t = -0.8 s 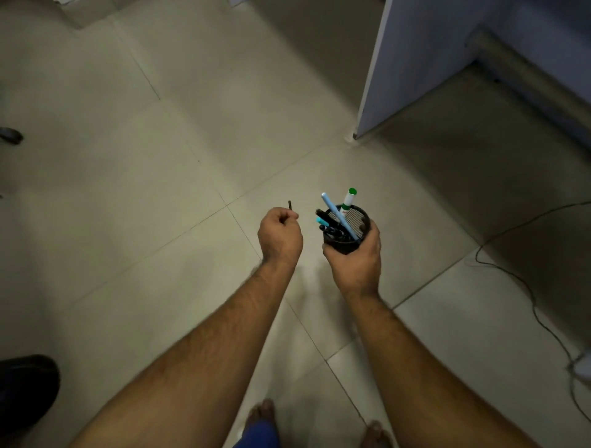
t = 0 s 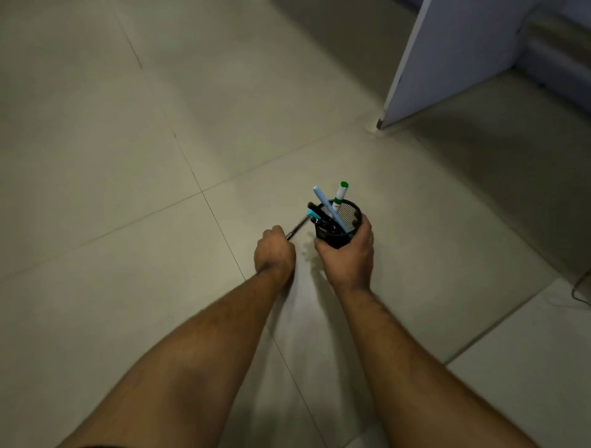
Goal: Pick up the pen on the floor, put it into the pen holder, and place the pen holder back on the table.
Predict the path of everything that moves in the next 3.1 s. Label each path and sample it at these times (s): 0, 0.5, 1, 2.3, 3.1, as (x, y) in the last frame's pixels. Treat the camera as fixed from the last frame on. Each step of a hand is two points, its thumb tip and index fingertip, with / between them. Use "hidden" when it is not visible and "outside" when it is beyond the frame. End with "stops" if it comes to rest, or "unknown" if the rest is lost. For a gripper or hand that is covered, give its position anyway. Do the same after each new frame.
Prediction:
black pen: (296, 229) (280, 116) hidden hidden hidden
black mesh pen holder with pens: (338, 223) (389, 155) hidden hidden hidden
left hand: (283, 241)/(281, 238) (241, 126)/(242, 118) unknown
right hand: (315, 238)/(354, 212) (345, 175)/(413, 150) unknown

